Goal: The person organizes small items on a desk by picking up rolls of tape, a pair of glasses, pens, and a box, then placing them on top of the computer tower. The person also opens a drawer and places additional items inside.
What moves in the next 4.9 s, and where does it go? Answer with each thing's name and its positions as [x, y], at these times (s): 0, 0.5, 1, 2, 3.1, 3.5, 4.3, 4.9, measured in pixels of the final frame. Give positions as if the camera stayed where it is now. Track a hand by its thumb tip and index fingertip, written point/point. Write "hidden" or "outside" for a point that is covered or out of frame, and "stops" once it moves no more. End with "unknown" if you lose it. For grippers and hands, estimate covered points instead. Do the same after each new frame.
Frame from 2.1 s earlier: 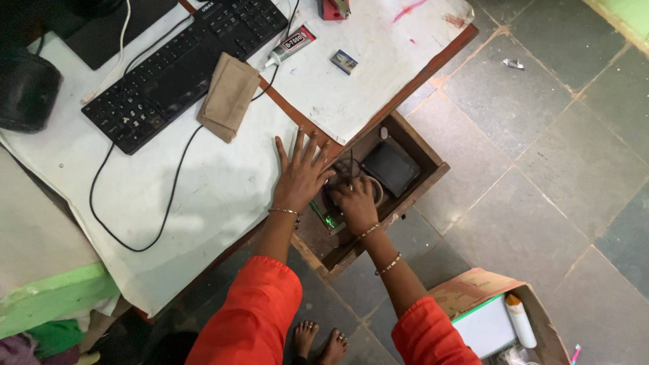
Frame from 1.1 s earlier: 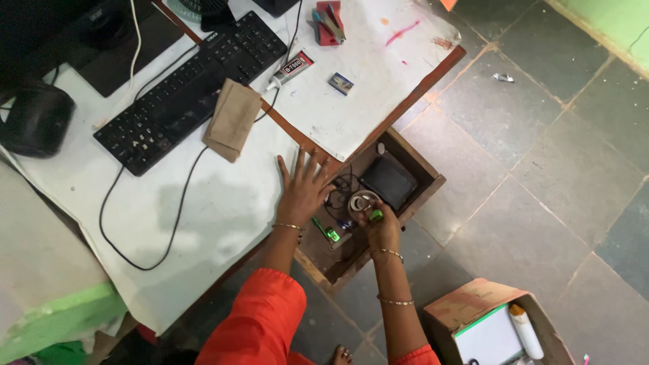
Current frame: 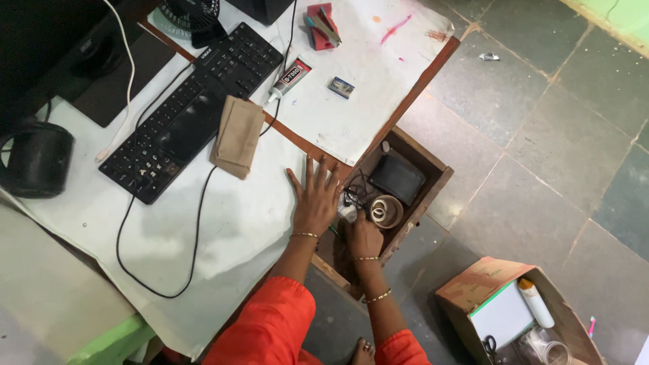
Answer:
green pencil sharpener: hidden hidden hidden hidden [411, 246] [392, 239] [339, 221] [339, 221]
small clear plastic packet with white contents: [348, 213] [348, 206] [393, 202] [368, 242] [366, 220] [357, 226] [346, 228] [346, 228]
left hand: [340, 188]/[337, 166] [341, 187]/[337, 164] [341, 183]/[339, 164] [355, 242]/[373, 227] [358, 221]/[359, 214] [352, 233]/[351, 209] [325, 188]/[321, 164] [290, 61]/[262, 11]
right hand: [347, 222]/[360, 215] [349, 218]/[356, 223] [402, 215]/[399, 224] [351, 299]/[362, 292] [445, 238]/[418, 221] [401, 237]/[400, 225] [380, 194]/[375, 183] [366, 35]/[351, 25]

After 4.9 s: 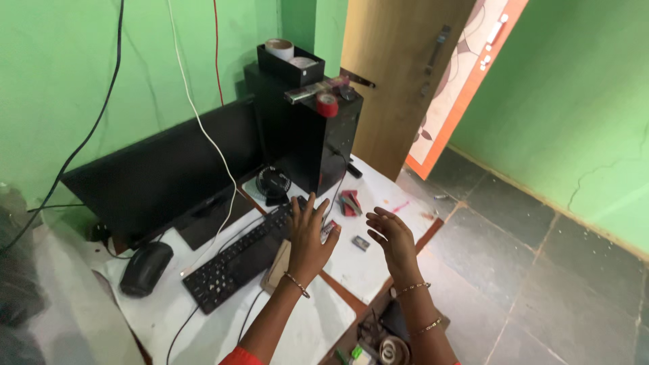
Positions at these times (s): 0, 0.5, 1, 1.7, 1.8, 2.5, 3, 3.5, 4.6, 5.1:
red tape roll: [327, 101] [327, 101] [327, 101] [335, 110] [338, 116] [364, 203] [402, 261] [407, 288] [392, 316] [392, 329]
red tape roll: [327, 111] [327, 111] [327, 111] [333, 120] [335, 127] [361, 209] [398, 266] [403, 293] [385, 320] [386, 333]
wooden drawer: [390, 335] [390, 335] [390, 335] [390, 335] [390, 335] [390, 335] [390, 335] [390, 335] [373, 363] outside
left hand: [339, 228]/[327, 202] [331, 166]/[317, 141] [327, 152]/[313, 130] [327, 159]/[313, 137] [330, 161]/[315, 139] [345, 201]/[352, 196] [389, 261]/[390, 256] [396, 288]/[398, 282] [387, 313]/[385, 310] [389, 325]/[388, 324]
right hand: [384, 217]/[375, 210] [341, 159]/[339, 149] [324, 120]/[347, 97] [324, 122]/[342, 101] [328, 131]/[344, 110] [356, 219]/[371, 190] [393, 277]/[410, 249] [394, 303]/[413, 277] outside outside

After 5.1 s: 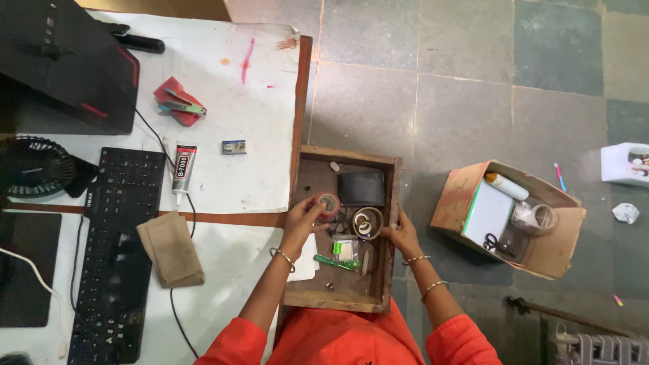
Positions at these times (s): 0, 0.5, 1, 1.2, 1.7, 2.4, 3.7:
red tape roll: [328, 204] [337, 207] [333, 207] [335, 207] [330, 213] [347, 217] [355, 195]
red tape roll: [324, 209] [333, 211] [330, 211] [331, 211] [325, 216] [335, 214] [305, 226]
left hand: [322, 205]/[322, 198] [331, 208]/[332, 201] [327, 209]/[323, 200] [329, 210]/[329, 201] [324, 215]/[322, 206] [340, 221]/[336, 202] [295, 227]/[297, 213]
right hand: [382, 230]/[397, 204] [380, 227]/[389, 204] [378, 227]/[386, 203] [378, 228]/[388, 204] [387, 221]/[418, 197] [354, 214]/[353, 208] [356, 187]/[361, 187]

